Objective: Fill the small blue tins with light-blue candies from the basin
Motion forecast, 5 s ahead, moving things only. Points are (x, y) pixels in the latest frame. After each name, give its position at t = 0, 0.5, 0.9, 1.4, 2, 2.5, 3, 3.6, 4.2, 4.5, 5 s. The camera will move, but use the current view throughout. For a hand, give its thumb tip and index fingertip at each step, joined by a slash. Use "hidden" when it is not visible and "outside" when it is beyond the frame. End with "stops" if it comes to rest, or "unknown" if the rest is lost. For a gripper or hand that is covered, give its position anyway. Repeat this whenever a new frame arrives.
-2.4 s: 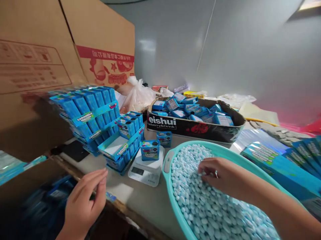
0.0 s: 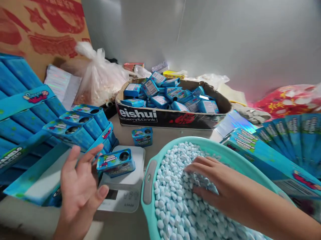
small blue candy tin: (116, 163) (116, 163) (116, 163) (119, 161) (122, 158) stops
left hand: (102, 174)/(77, 143) (106, 178)/(82, 150) (105, 180)/(85, 152) unknown
right hand: (193, 185)/(183, 174) (192, 187)/(183, 176) (194, 188)/(184, 175) (196, 185)/(185, 178) (198, 187)/(188, 173) (196, 185)/(188, 176) (195, 188)/(195, 190) (206, 184)/(208, 193) (125, 145)/(123, 147) (151, 150)/(147, 155) (175, 167)/(169, 166)

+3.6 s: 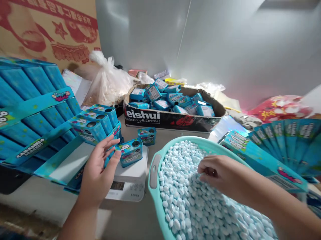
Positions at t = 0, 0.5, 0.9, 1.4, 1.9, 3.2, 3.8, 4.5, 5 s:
small blue candy tin: (130, 152) (130, 152) (130, 152) (130, 152) (130, 152) (130, 152) (130, 152) (130, 152) (88, 149)
left hand: (119, 149)/(114, 136) (114, 149)/(113, 139) (118, 151)/(117, 142) (112, 148)/(113, 142) (112, 150)/(113, 144) (109, 151)/(108, 142) (107, 151)/(104, 143) (134, 154)/(128, 142) (106, 143)/(97, 142)
right hand: (204, 175)/(205, 182) (137, 138)/(134, 141) (158, 143)/(154, 148) (178, 160)/(172, 160) (184, 163)/(182, 166) (135, 138)/(129, 140) (185, 178)/(179, 176) (182, 175)/(185, 181) (184, 189)/(181, 192)

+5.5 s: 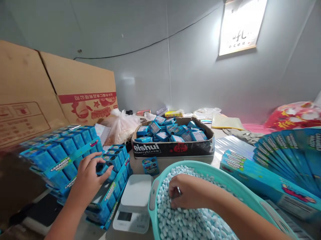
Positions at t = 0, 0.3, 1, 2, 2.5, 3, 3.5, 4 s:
small blue candy tin: (150, 167) (150, 167) (152, 160) (137, 180) (138, 181) (138, 181) (138, 181) (142, 182)
left hand: (112, 166)/(105, 164) (114, 166)/(109, 153) (151, 164)/(150, 151) (134, 178)/(135, 168) (133, 171)/(130, 163) (132, 171)/(129, 163) (134, 173)/(131, 164) (151, 181)/(143, 175)
right hand: (174, 209)/(172, 202) (175, 216)/(173, 203) (170, 208)/(172, 202) (179, 203)/(174, 203) (176, 194)/(173, 197) (174, 187)/(171, 188) (173, 185)/(172, 184) (171, 193)/(169, 186)

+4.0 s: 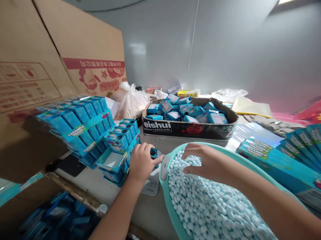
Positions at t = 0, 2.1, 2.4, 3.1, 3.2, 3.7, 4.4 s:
small blue candy tin: (153, 155) (113, 143) (113, 143) hidden hidden hidden hidden
small blue candy tin: hidden (159, 106) (172, 129) (201, 146) (198, 145) stops
left hand: (161, 155)/(154, 149) (163, 112)/(158, 111) (180, 136)/(174, 135) (208, 154)/(195, 142) (204, 154)/(195, 143) (195, 151)/(185, 145) (204, 152)/(197, 146)

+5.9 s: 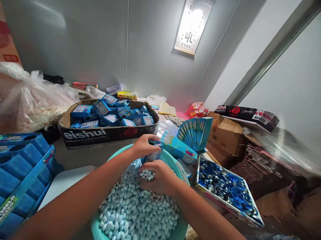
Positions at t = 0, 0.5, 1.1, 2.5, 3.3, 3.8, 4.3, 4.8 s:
small blue candy tin: (152, 152) (153, 153) (147, 160) (149, 159) (149, 160) (151, 159) (152, 159) (148, 159)
handful of light-blue candies: (147, 175) (153, 168) (152, 144) (150, 150) (147, 154) (152, 157) hidden hidden
left hand: (161, 150)/(160, 139) (155, 163)/(163, 148) (153, 168)/(156, 164) (153, 171)/(159, 159) (153, 169)/(160, 155) (153, 170)/(157, 162) (151, 169)/(156, 165) (149, 170)/(154, 162)
right hand: (141, 182)/(138, 178) (142, 171)/(144, 171) (150, 132)/(153, 137) (155, 135)/(150, 141) (152, 139)/(140, 143) (157, 153)/(153, 153) (153, 155)/(146, 158) (153, 158)/(147, 151)

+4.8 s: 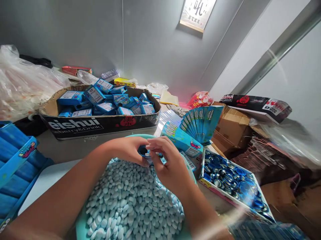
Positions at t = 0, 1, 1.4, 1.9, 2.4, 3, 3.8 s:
small blue candy tin: (148, 153) (154, 154) (153, 153) (147, 156) stops
handful of light-blue candies: hidden hidden (150, 182) (147, 146) (143, 148) (146, 152) hidden
left hand: (148, 166)/(154, 157) (157, 166)/(166, 145) (160, 163)/(167, 147) (149, 166)/(150, 161) (141, 168)/(155, 156) unknown
right hand: (154, 153)/(146, 144) (129, 221)/(140, 191) (141, 184)/(141, 188) (150, 127)/(146, 132) (142, 133)/(144, 135) (152, 137)/(138, 130) (148, 150)/(142, 151)

